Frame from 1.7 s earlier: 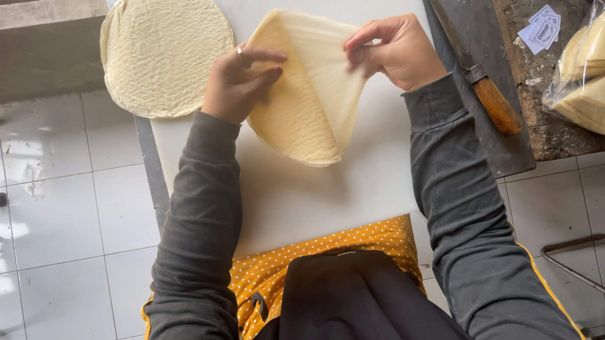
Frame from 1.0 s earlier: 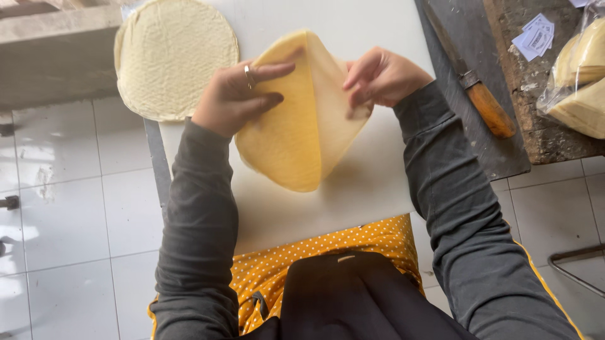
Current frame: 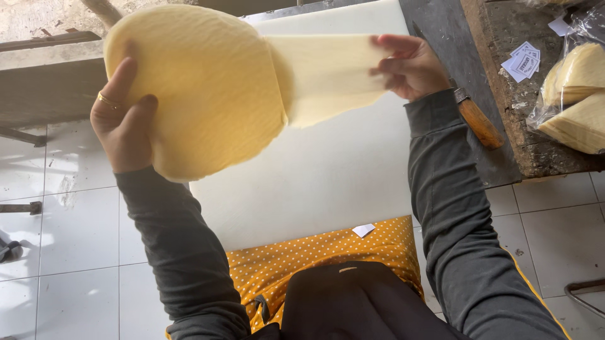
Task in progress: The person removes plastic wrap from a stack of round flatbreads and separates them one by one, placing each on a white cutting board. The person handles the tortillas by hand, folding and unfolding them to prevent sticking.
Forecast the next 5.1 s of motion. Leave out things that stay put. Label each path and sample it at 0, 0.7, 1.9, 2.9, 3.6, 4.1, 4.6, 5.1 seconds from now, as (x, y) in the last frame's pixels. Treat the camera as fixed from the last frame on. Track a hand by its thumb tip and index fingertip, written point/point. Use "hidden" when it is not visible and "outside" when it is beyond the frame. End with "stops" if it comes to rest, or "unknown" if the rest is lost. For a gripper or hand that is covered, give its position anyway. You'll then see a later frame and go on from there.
thin round pale flatbread: (333, 77) (312, 81) (328, 146) stops
round pale layered flatbread: (194, 93) (214, 93) (213, 90) (212, 91) (266, 62) (268, 61) (277, 66) (274, 66)
left hand: (153, 101)/(134, 62) (180, 96)/(166, 80) (180, 93)/(167, 79) (183, 91)/(171, 76) (255, 74)/(246, 61) (269, 76)/(279, 71) (282, 82)/(290, 82) (297, 87)/(299, 89)
right hand: (385, 62)/(384, 38) (354, 37)/(349, 21) (313, 171)/(311, 121) (331, 149)/(346, 104) (293, 86)/(288, 62) (297, 85)/(293, 69) (298, 85)/(299, 72) (307, 79)/(306, 76)

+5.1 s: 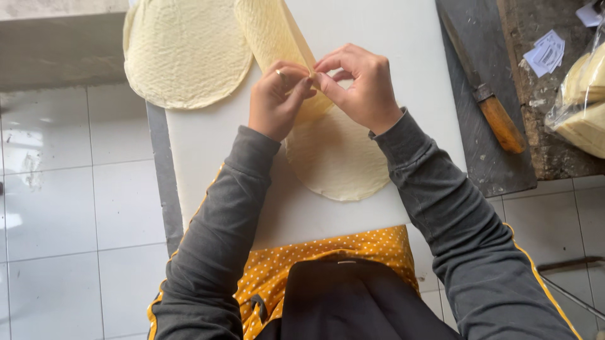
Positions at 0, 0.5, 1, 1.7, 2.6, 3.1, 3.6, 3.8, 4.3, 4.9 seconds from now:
thin round pale flatbread: hidden (316, 64) (307, 73) (321, 80) (316, 92) (321, 106) (327, 69) (320, 63) (404, 67) (325, 146)
round pale layered flatbread: (282, 52) (284, 57) (276, 61) (288, 61) (286, 83) (280, 112) (245, 76) (222, 68) (210, 65) (217, 63)
left hand: (307, 78)/(309, 80) (297, 77)/(293, 59) (276, 75)/(282, 52) (289, 67)/(281, 55) (282, 68)/(289, 56) (292, 95)/(296, 75) (226, 58)/(222, 32) (184, 53)/(176, 29) (166, 62)/(162, 50) (172, 60)/(170, 51)
right hand: (320, 71)/(319, 67) (330, 64)/(327, 58) (315, 73)/(315, 69) (332, 53)/(338, 55) (323, 61)/(333, 67) (320, 74)/(315, 73) (332, 53)/(329, 57) (342, 46)/(338, 50) (417, 31)/(412, 24) (362, 113)/(355, 100)

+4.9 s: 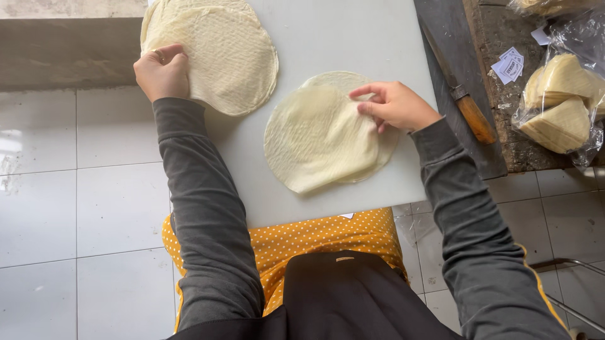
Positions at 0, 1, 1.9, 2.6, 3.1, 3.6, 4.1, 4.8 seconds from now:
thin round pale flatbread: (323, 138) (339, 127) stops
left hand: (179, 56)/(177, 47) (177, 52)/(177, 46) (191, 52)/(187, 55) (193, 52)/(188, 56) (192, 52)/(186, 56) (194, 51)/(187, 57) (192, 49)/(186, 54) (191, 34)/(169, 27)
right hand: (358, 106)/(351, 96) (383, 145)/(379, 113) (392, 120)/(393, 111) (310, 169)/(316, 163) (312, 165)/(315, 162) (338, 174)/(337, 166) (305, 179)/(307, 148) (323, 127)/(340, 97)

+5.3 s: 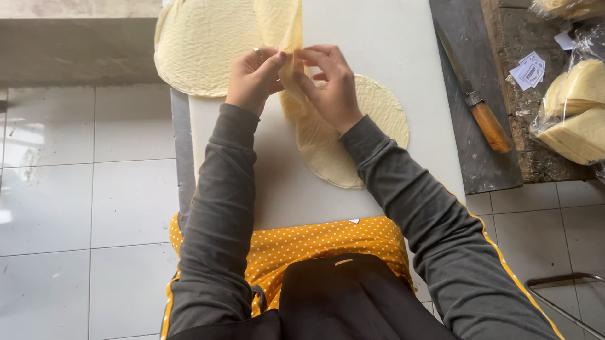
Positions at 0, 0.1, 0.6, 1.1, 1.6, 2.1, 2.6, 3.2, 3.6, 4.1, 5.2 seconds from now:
round pale layered flatbread: (284, 49) (282, 52) (281, 56) (280, 58) (286, 59) (283, 62) (281, 65) (279, 51) (270, 43) (277, 56) (281, 66)
left hand: (280, 57)/(284, 59) (285, 63)/(287, 63) (287, 67)/(289, 67) (295, 75)/(296, 76) (296, 70)/(299, 62) (305, 78)/(295, 75) (280, 58)/(281, 59) (287, 58)/(287, 53) (244, 29)/(248, 17) (282, 60)/(283, 67) (298, 72)/(294, 77)
right hand: (296, 75)/(298, 54) (303, 74)/(303, 58) (303, 75)/(302, 64) (305, 75)/(303, 68) (309, 69)/(307, 65) (313, 69)/(305, 72) (301, 87)/(302, 81) (312, 69)/(305, 56) (299, 80)/(300, 59) (309, 76)/(303, 68) (320, 62)/(314, 63)

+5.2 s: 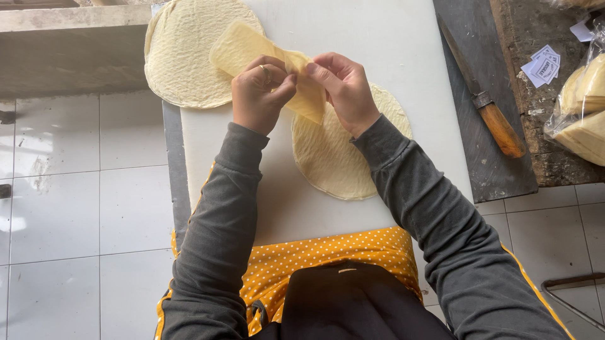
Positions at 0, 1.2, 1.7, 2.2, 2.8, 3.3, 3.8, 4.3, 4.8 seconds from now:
round pale layered flatbread: (274, 72) (287, 79) (283, 73) (287, 68) (334, 147) (383, 103) (353, 134) (353, 140) (357, 146)
thin round pale flatbread: hidden (319, 81) (355, 53) (416, 45) (428, 57) (428, 57) (428, 57) (428, 57) (433, 47)
left hand: (292, 76)/(289, 81) (268, 73)/(280, 54) (264, 57)/(259, 48) (249, 56)/(245, 45) (342, 144)/(351, 126) (322, 105)/(320, 98) (311, 165)/(311, 169) (304, 175)/(304, 174) (353, 114)/(350, 114)
right hand: (314, 66)/(309, 66) (325, 60)/(316, 48) (367, 25)/(371, 13) (468, 18)/(473, 7) (347, 126)/(365, 77) (427, 78)/(431, 76) (388, 165)/(384, 159) (380, 193)/(380, 178) (404, 84)/(409, 76)

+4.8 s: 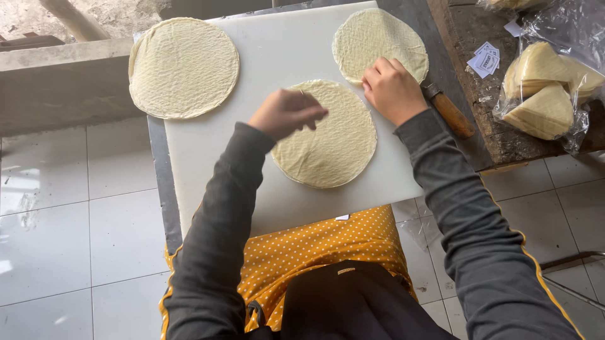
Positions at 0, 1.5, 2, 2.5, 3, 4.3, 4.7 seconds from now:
thin round pale flatbread: (380, 50) (324, 55) (323, 62) (327, 72) (319, 84) (309, 98) (310, 82)
left hand: (320, 113)/(318, 115) (297, 85)/(299, 86) (303, 80)/(287, 73) (304, 91)/(311, 78) (301, 81)/(296, 80) (287, 77)/(291, 69) (282, 68)/(290, 61)
right hand: (366, 86)/(369, 79) (319, 67)/(320, 68) (309, 83)/(315, 82) (324, 71)/(326, 65) (314, 69)/(315, 63) (325, 75)/(316, 71) (329, 58)/(323, 57)

